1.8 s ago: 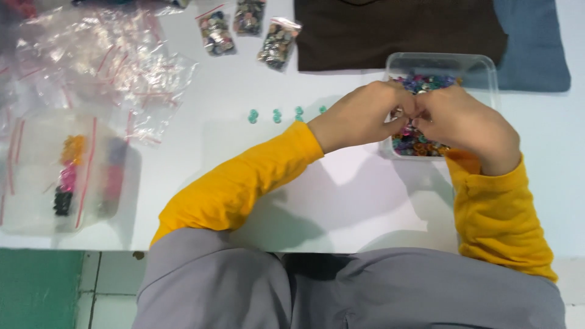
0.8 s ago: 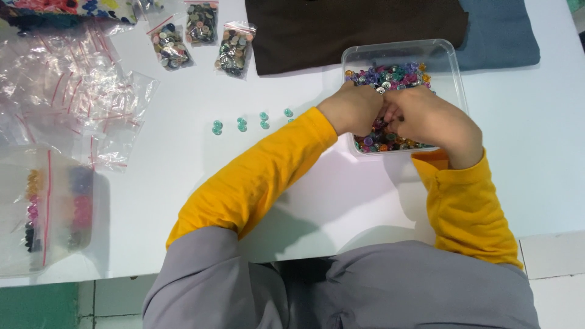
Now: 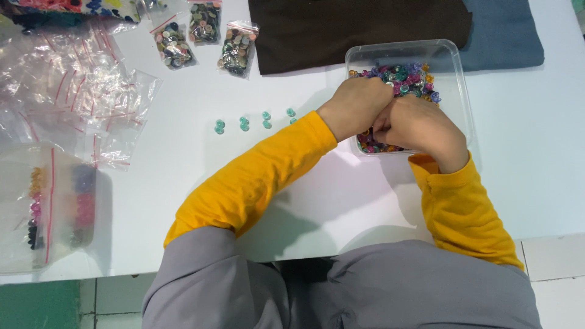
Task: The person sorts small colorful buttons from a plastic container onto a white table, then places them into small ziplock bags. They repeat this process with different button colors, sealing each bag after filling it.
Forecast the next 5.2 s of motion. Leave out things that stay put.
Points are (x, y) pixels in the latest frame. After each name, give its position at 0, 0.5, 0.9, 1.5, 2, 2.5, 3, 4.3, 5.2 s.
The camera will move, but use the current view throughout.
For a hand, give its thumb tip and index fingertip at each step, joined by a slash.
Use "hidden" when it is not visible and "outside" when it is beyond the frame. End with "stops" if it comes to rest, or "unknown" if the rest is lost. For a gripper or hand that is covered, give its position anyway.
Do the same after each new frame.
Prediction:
small clear ziplock bag: hidden hidden hidden hidden hidden hidden hidden (165, 110) (179, 125)
pair of teal buttons: hidden hidden hidden (313, 90) (191, 118) (194, 124) (196, 128) (165, 148) (165, 148)
left hand: (368, 114)/(374, 110) (364, 107)/(368, 110) (374, 102)/(372, 111) (313, 97)/(314, 90) (192, 120)/(190, 107) (195, 128)/(190, 119) (201, 136)/(194, 115) (161, 106)/(156, 110) (184, 131)/(164, 104)
right hand: (374, 139)/(384, 135) (380, 139)/(389, 138) (394, 123)/(383, 122) (333, 101)/(333, 102) (203, 127)/(199, 124) (212, 115)/(205, 126) (204, 130)/(200, 122) (183, 123)/(171, 106) (184, 114)/(191, 118)

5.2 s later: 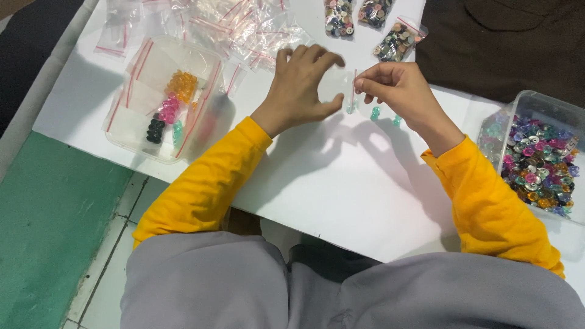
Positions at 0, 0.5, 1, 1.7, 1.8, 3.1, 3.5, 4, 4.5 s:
small clear ziplock bag: (342, 90) (340, 89) (340, 92) (338, 94) (336, 92) (330, 79) (308, 70) (322, 100) (332, 88)
pair of teal buttons: (350, 108) (350, 108) (350, 108) (350, 108) (350, 108) (350, 108) (347, 109) (362, 64) hidden
pair of teal buttons: (329, 105) (329, 105) (329, 105) (329, 105) (329, 105) hidden (301, 92) (308, 120) hidden
left hand: (343, 97)/(339, 65) (356, 115)/(353, 65) (360, 113)/(352, 75) (353, 116)/(349, 82) (353, 105)/(350, 80) (345, 95)/(346, 63) (317, 62)/(325, 41) (335, 91)/(351, 85) (341, 79)/(356, 73)
right hand: (355, 82)/(356, 88) (358, 73)/(354, 84) (353, 78)/(356, 86) (348, 77)/(354, 93) (348, 75)/(354, 92) (360, 65)/(350, 53) (354, 110)/(342, 107) (358, 70)/(355, 59) (378, 100)/(377, 82)

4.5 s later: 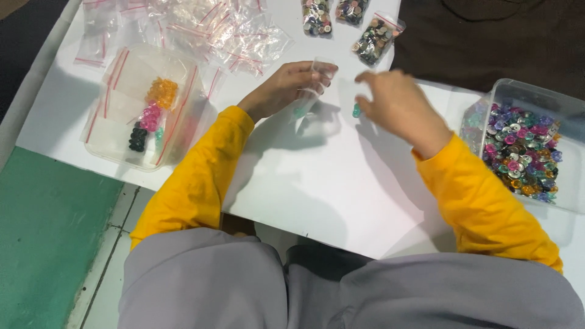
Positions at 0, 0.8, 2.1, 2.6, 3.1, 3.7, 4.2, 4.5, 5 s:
small clear ziplock bag: (312, 89) (335, 109) (336, 108) (330, 99) (334, 112) (332, 82) (357, 83) (355, 90) (359, 92)
pair of teal buttons: (356, 111) (353, 77) hidden hidden hidden hidden hidden hidden hidden
pair of teal buttons: (378, 117) (378, 117) (349, 90) hidden hidden hidden hidden hidden hidden
pair of teal buttons: (403, 126) (403, 126) hidden hidden (351, 96) hidden hidden hidden hidden
left hand: (320, 79)/(336, 72) (344, 105)/(357, 98) (344, 105)/(364, 95) (336, 90)/(355, 77) (339, 111)/(358, 105) (317, 54)/(360, 53) (348, 103)/(351, 96) (348, 107)/(349, 103) (349, 118)/(347, 109)
right hand: (359, 98)/(358, 79) (350, 85)/(357, 75) (356, 85)/(357, 84) (402, 129)/(398, 116) (356, 99)/(352, 92) (338, 107)/(340, 97) (360, 94)/(362, 98) (355, 100)/(355, 101) (350, 107)/(354, 104)

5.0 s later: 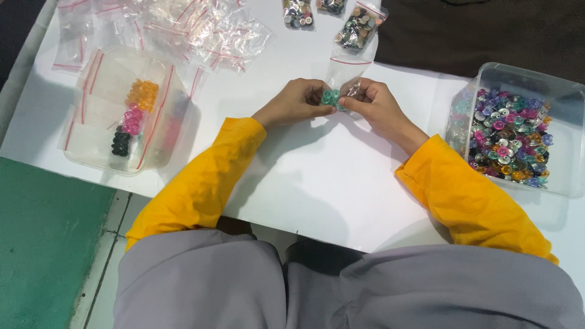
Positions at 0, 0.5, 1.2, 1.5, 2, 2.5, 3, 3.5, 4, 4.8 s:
left hand: (335, 112)/(333, 102) (335, 115)/(330, 110) (338, 111)/(328, 107) (339, 109)/(327, 106) (337, 114)/(331, 109) (337, 108)/(331, 104) (340, 103)/(339, 96) (334, 95)/(330, 96) (339, 102)/(334, 100) (341, 107)/(335, 99)
right hand: (334, 101)/(338, 97) (334, 102)/(334, 104) (334, 101)/(332, 102) (337, 102)/(334, 97) (335, 102)/(335, 102) (337, 103)/(334, 97) (347, 96)/(340, 89) (338, 97)/(336, 90) (339, 97)/(337, 94) (335, 101)/(335, 91)

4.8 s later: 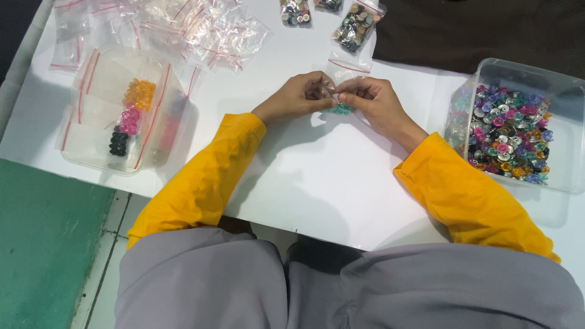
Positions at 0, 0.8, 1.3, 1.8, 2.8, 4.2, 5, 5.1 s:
right hand: (333, 98)/(333, 89) (338, 94)/(346, 84) (338, 103)/(343, 78) (337, 96)/(342, 74) (340, 94)/(340, 77) (342, 97)/(346, 77) (344, 87)/(345, 78) (348, 81)/(347, 77)

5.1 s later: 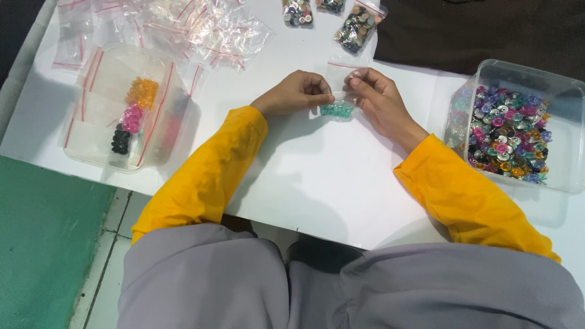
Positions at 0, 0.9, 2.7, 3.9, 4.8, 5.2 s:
small clear ziplock bag: (341, 90) (331, 111) (71, 81) (95, 143) (106, 142) (111, 142)
left hand: (337, 101)/(332, 103) (325, 84)/(327, 93) (81, 79)/(71, 78) (92, 140)/(83, 128) (130, 105)/(130, 93) (221, 85)/(223, 72)
right hand: (349, 81)/(348, 77) (347, 84)/(341, 92) (95, 46)/(82, 43) (99, 113)/(85, 123) (128, 96)/(112, 94) (229, 83)/(221, 70)

